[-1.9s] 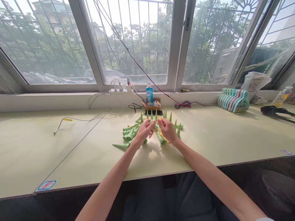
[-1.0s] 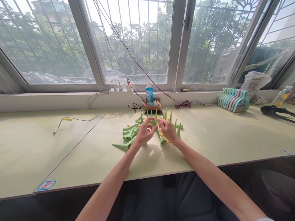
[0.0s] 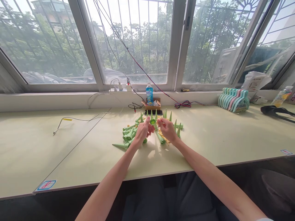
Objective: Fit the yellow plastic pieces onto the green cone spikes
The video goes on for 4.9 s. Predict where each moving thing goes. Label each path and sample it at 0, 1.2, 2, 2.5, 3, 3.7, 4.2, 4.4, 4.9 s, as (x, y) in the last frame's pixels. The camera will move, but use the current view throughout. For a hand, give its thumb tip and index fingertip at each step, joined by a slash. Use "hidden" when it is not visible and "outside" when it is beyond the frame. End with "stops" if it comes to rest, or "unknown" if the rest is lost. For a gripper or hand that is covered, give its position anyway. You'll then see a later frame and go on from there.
green paper cone: (153, 122) (156, 126) (156, 120) (154, 122) (156, 127) (154, 123) (155, 120) (154, 121) (155, 123)
left hand: (151, 117)/(154, 131) (157, 123)/(156, 127) (160, 126)/(158, 121) (152, 117)/(154, 124) (158, 122)/(155, 123) (159, 126)/(157, 120) (151, 116)/(153, 127) (151, 117)/(155, 130) (154, 120)/(156, 129)
right hand: (158, 120)/(159, 126) (160, 118)/(164, 127) (161, 118)/(165, 126) (159, 119)/(162, 127) stops

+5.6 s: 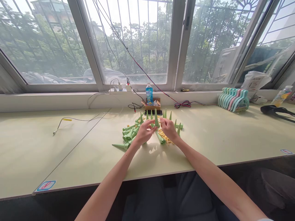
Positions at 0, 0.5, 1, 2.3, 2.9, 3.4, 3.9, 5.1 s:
left hand: (160, 127)/(159, 121) (153, 119)/(154, 123) (157, 121)/(154, 124) (153, 118)/(153, 119) (154, 119)/(154, 122) (158, 124)/(153, 116) (157, 123)/(153, 116) (158, 123)/(154, 124)

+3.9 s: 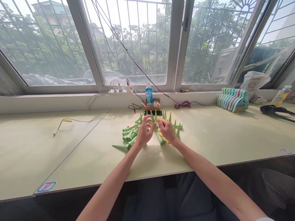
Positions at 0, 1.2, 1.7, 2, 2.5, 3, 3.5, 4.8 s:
green paper cone: (153, 119) (156, 126) (154, 123) (154, 123) (153, 122) (156, 125) (157, 122) (156, 126)
left hand: (157, 123)/(153, 117) (158, 123)/(154, 124) (159, 126)/(156, 125) (159, 125)/(157, 124) (151, 118)/(154, 131) (157, 122)/(157, 129) (160, 129)/(160, 123) (158, 124)/(154, 125)

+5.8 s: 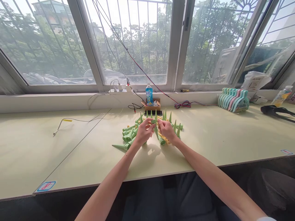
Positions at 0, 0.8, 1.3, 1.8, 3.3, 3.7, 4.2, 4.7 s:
green paper cone: (156, 130) (153, 131) (153, 132) (153, 132) (151, 138) stops
left hand: (157, 124)/(155, 122) (156, 123)/(155, 122) (156, 124)/(156, 122) (156, 124)/(155, 123) (154, 130)/(152, 132) (151, 129)/(149, 135) stops
right hand: (158, 119)/(161, 129) (155, 124)/(159, 130) (154, 124)/(160, 130) (154, 124)/(161, 130) (158, 125)/(161, 129) (165, 133)/(163, 135) (165, 135)/(161, 135) (165, 135)/(161, 136)

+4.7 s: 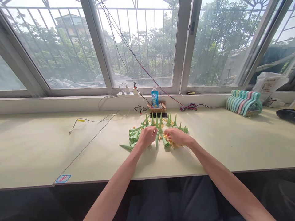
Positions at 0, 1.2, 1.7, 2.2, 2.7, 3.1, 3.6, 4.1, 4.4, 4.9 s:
small yellow plastic piece: (165, 134) (161, 131) stops
left hand: (156, 130)/(156, 135) (159, 131)/(159, 132) (157, 133)/(160, 133) (156, 130)/(159, 129) (155, 127)/(157, 128) (157, 128)/(158, 128) (159, 130)/(161, 127) stops
right hand: (170, 137)/(166, 137) (162, 131)/(161, 132) (163, 130)/(162, 132) (163, 129)/(162, 130) (163, 130)/(162, 131) (162, 131)/(161, 132) (162, 132)/(161, 132) (162, 131)/(161, 133) (162, 129)/(164, 135) (161, 131)/(162, 131)

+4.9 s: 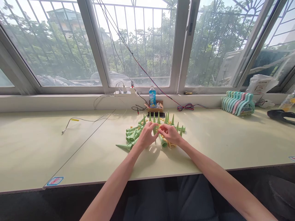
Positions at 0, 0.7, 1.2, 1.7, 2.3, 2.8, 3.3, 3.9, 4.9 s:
right hand: (159, 130)/(159, 131) (160, 128)/(163, 136) (159, 130)/(160, 132) (160, 128)/(164, 135) (160, 130)/(161, 134) (160, 128)/(163, 135) (159, 130)/(160, 132) (159, 129)/(162, 134) (159, 130)/(162, 134)

